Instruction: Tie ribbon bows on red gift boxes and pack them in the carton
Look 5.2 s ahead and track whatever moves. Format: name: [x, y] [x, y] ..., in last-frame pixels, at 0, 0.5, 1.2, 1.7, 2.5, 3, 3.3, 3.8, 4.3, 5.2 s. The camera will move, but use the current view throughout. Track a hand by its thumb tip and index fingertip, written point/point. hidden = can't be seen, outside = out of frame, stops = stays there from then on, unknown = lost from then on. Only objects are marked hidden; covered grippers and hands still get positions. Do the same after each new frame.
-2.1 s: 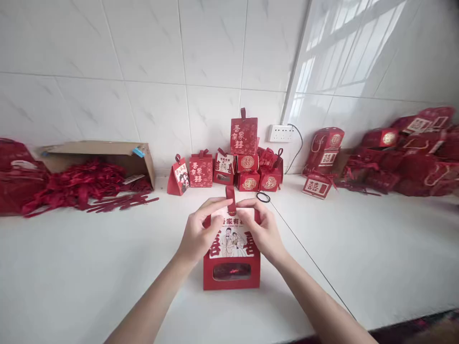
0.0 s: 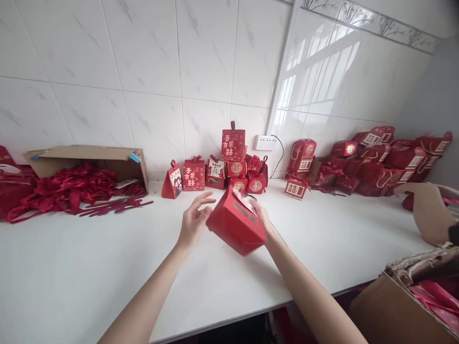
red gift box with window and white label: [240, 238] [252, 247] outside outside hidden hidden hidden hidden hidden hidden
red triangular gift box with cartoon couple: [172, 182] [172, 182] [172, 182] [172, 182] [172, 182] [170, 187] [185, 200] [220, 231] [222, 238] [225, 238]
left hand: [219, 209]/[218, 205] [226, 223]/[241, 214] [315, 275]/[315, 264] [260, 240]/[257, 240] [235, 258]/[242, 261] [232, 255]/[233, 255] [227, 250]/[234, 250] [214, 211]/[212, 205] [229, 208]/[221, 202] [222, 212]/[222, 199]

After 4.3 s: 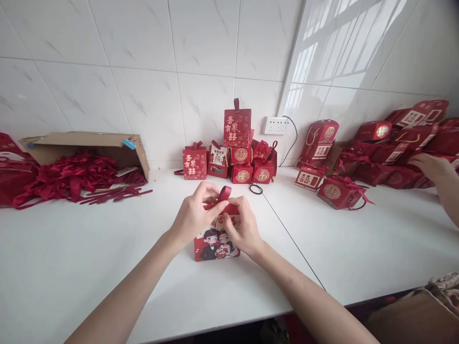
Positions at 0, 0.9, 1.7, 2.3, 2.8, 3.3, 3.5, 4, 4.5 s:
red triangular gift box with cartoon couple: [217, 236] [221, 237] [220, 237] [219, 237] [238, 207] [232, 209] [240, 203] [245, 219] [231, 205]
left hand: [225, 202]/[216, 195] [217, 207]/[217, 192] [216, 211]/[223, 201] [214, 210]/[213, 191] [231, 227]/[218, 194] [209, 200]/[212, 199] [217, 218]/[215, 193] [233, 250]/[231, 214] [212, 205]/[230, 226]
right hand: [227, 213]/[224, 206] [228, 207]/[227, 210] [228, 210]/[227, 210] [230, 213]/[229, 198] [263, 187]/[261, 188] unknown

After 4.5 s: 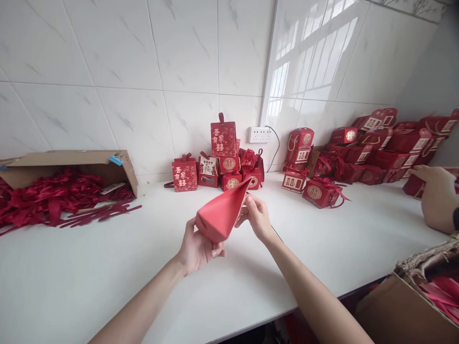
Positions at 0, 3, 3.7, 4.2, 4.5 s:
red gift box with ribbon and cord handles: hidden [188, 205] [196, 208] [205, 218] [204, 222]
left hand: [203, 215]/[222, 235] [229, 251]/[236, 256] [160, 209]/[157, 202] [199, 214]/[195, 201] [198, 212]/[194, 202]
right hand: [247, 195]/[238, 207] [335, 241]/[362, 247] [203, 224]/[206, 186] [212, 230]/[215, 204] [211, 215]/[215, 214]

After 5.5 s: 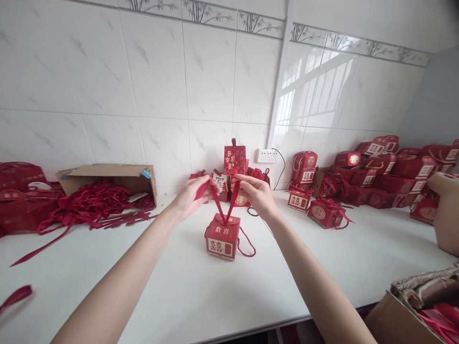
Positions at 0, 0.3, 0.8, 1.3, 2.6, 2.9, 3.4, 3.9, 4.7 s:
red gift box with ribbon and cord handles: [222, 237] [235, 263] [237, 263] [230, 270] [234, 271] [235, 270] [235, 275] [236, 265] [227, 254]
left hand: [210, 177]/[211, 186] [214, 175]/[220, 182] [240, 252]/[231, 249] [229, 246]/[228, 251] [226, 244]/[227, 250] [226, 245]/[226, 250] [231, 248]/[228, 248] [224, 246]/[224, 250] [220, 249]/[217, 252]
right hand: [242, 181]/[236, 177] [249, 183]/[245, 177] [242, 237]/[232, 241] [235, 245]/[236, 249] [240, 248]/[233, 247] [239, 247]/[233, 246] [237, 243]/[235, 247] [245, 253]/[242, 250] [235, 232]/[240, 252]

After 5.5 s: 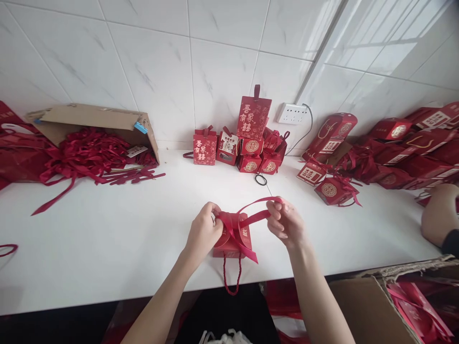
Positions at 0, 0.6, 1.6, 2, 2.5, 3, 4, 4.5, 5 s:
left hand: [215, 220]/[219, 215] [184, 196]/[178, 217] [238, 149]/[239, 165] [255, 159]/[246, 168] [258, 173]/[252, 180] [245, 152]/[242, 166] [244, 197]/[253, 200] [186, 190]/[187, 198] [177, 220]/[169, 210]
right hand: [281, 205]/[277, 211] [327, 200]/[316, 203] [255, 182]/[250, 185] [255, 179]/[251, 186] [254, 174]/[256, 176] [258, 177]/[257, 181] [255, 195]/[244, 185] [285, 193]/[286, 186] [285, 225]/[288, 218]

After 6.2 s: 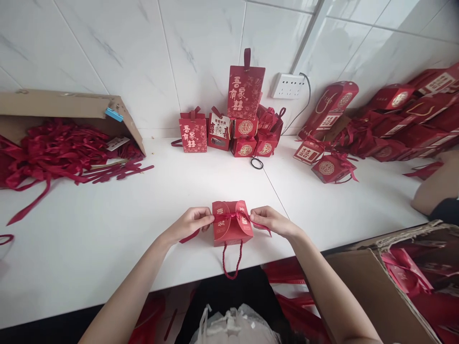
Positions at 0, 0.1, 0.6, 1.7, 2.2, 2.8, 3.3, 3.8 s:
left hand: [216, 217]/[207, 226] [215, 217]/[204, 226] [208, 221]/[195, 228] [215, 223]/[215, 220] [223, 214]/[223, 219] [235, 202]/[235, 204] [226, 212]/[227, 216] [231, 213]/[233, 217]
right hand: [249, 215]/[260, 224] [253, 217]/[263, 223] [257, 217]/[261, 222] [236, 211]/[226, 213] [235, 209]/[234, 203] [231, 211]/[231, 209] [234, 210]/[240, 210] [236, 211]/[237, 213]

